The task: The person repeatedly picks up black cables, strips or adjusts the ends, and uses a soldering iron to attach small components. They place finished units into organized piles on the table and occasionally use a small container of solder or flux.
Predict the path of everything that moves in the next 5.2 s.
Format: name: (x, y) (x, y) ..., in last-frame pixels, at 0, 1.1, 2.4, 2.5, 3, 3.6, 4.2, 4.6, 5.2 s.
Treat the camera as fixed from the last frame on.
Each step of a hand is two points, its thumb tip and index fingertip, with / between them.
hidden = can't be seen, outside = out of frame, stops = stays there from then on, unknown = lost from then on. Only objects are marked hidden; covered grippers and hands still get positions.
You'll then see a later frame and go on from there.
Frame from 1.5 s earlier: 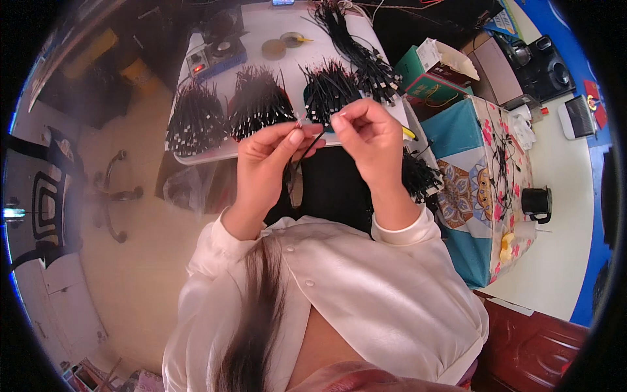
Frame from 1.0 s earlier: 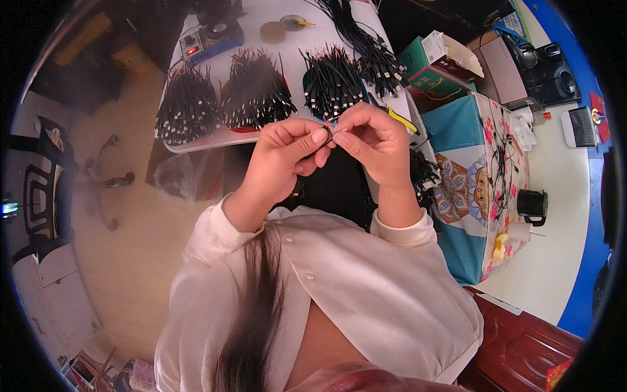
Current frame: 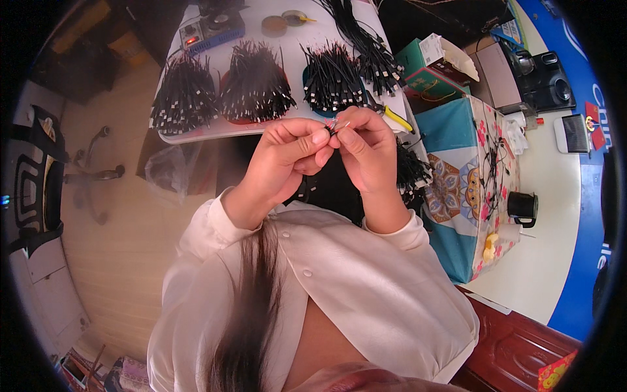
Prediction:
bunch of black cables: (328, 133) (328, 130) (326, 136) (327, 135) (323, 130) (314, 136) (296, 134) (298, 145) (293, 144)
left hand: (321, 128)/(330, 143) (324, 136)/(331, 134) (324, 140)/(334, 141) (323, 139)/(334, 141) (319, 133)/(328, 138) (312, 138)/(318, 140) (294, 139)/(304, 141) (295, 148)/(302, 154) (290, 147)/(298, 153)
right hand: (341, 133)/(343, 128) (344, 129)/(350, 124) (336, 125)/(329, 127) (334, 124)/(328, 126) (326, 119)/(325, 123) (316, 121)/(315, 124) (309, 125)/(319, 140) (352, 101)/(345, 120) (326, 143)/(327, 132)

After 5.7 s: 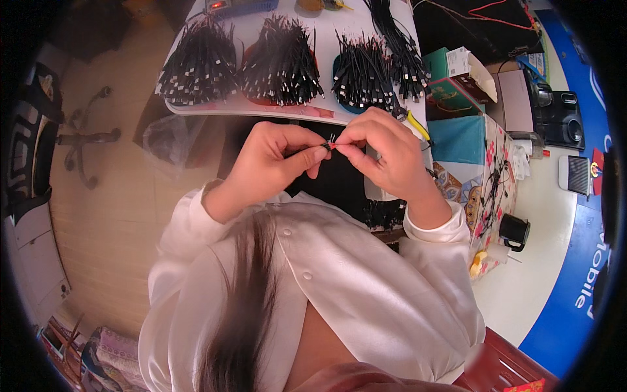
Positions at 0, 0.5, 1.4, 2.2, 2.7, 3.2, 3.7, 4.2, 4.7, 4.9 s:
bunch of black cables: (326, 147) (333, 149) (327, 169) (326, 165) (325, 161) (323, 168) (330, 177) (339, 153) hidden hidden
left hand: (320, 153)/(325, 156) (323, 155)/(328, 150) (321, 170)/(328, 175) (321, 165)/(329, 166) (320, 159)/(327, 159) (315, 166)/(325, 169) (325, 179)/(334, 176) (335, 152)/(345, 148) outside (312, 1)/outside
right hand: (343, 148)/(349, 139) (356, 156)/(358, 142) (340, 170)/(343, 161) (347, 166)/(347, 154) (349, 162)/(352, 148) (346, 168)/(346, 154) (343, 183)/(347, 171) (345, 162)/(354, 149) (295, 161)/(289, 159) (291, 163)/(288, 161)

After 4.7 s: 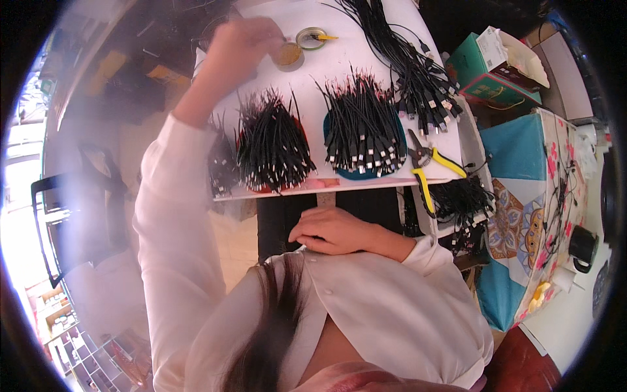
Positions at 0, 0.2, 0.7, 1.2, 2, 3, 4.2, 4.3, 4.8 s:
left hand: (275, 43)/(274, 37) (286, 51)/(287, 45) (290, 53)/(293, 47) (226, 51)/(225, 47) (210, 69)/(211, 67) (205, 65)/(205, 60) (302, 244)/(311, 232) (277, 228)/(285, 216) (207, 129)/(199, 135)
right hand: (303, 238)/(297, 237) (312, 230)/(310, 228) (317, 230)/(314, 227) (320, 229)/(319, 223) (319, 227)/(319, 223) (318, 227)/(319, 223) (457, 123)/(454, 130) (451, 122)/(450, 124) (454, 168)/(446, 167)

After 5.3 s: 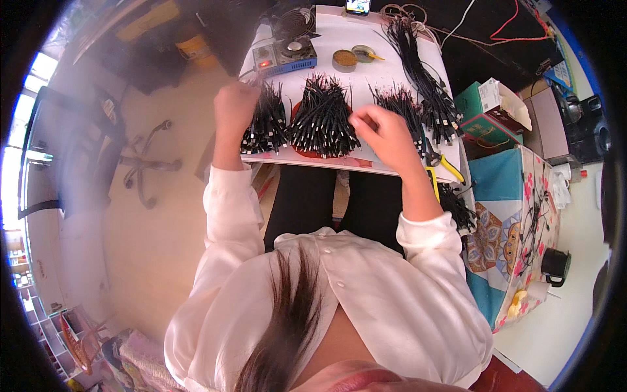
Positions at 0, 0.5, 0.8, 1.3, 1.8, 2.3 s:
short black cable: hidden (277, 124) (297, 122) (301, 150) (347, 176) (362, 201)
short black cable: hidden (328, 105) (330, 108) (325, 157) (360, 177) (368, 200)
left hand: (257, 89)/(250, 91) (275, 120)/(284, 118) (292, 124)/(300, 124) (301, 134)/(305, 135) (346, 179)/(345, 181) (363, 207)/(365, 204)
right hand: (357, 121)/(357, 120) (349, 104)/(341, 97) (348, 109)/(344, 99) (348, 153)/(344, 149) (376, 172)/(373, 166) (372, 207)/(376, 201)

